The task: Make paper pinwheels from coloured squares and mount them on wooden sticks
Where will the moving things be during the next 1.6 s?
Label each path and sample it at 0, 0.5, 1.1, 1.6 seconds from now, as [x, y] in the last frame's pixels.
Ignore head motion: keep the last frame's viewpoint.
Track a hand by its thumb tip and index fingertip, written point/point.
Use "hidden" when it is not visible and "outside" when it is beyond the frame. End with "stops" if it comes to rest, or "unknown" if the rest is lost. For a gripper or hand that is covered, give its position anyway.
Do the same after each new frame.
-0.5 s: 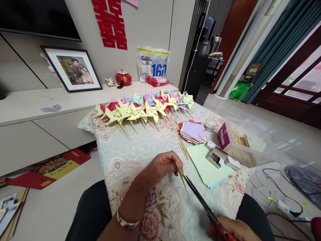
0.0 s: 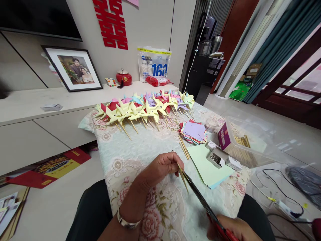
red-handled scissors: hidden [222, 184] [205, 153] [199, 159]
folded yellow paper: [182, 177] [184, 168] [182, 165] [179, 166]
left hand: [181, 167]/[181, 170] [179, 162]/[179, 162] [181, 161]/[180, 161] [179, 164]/[180, 159]

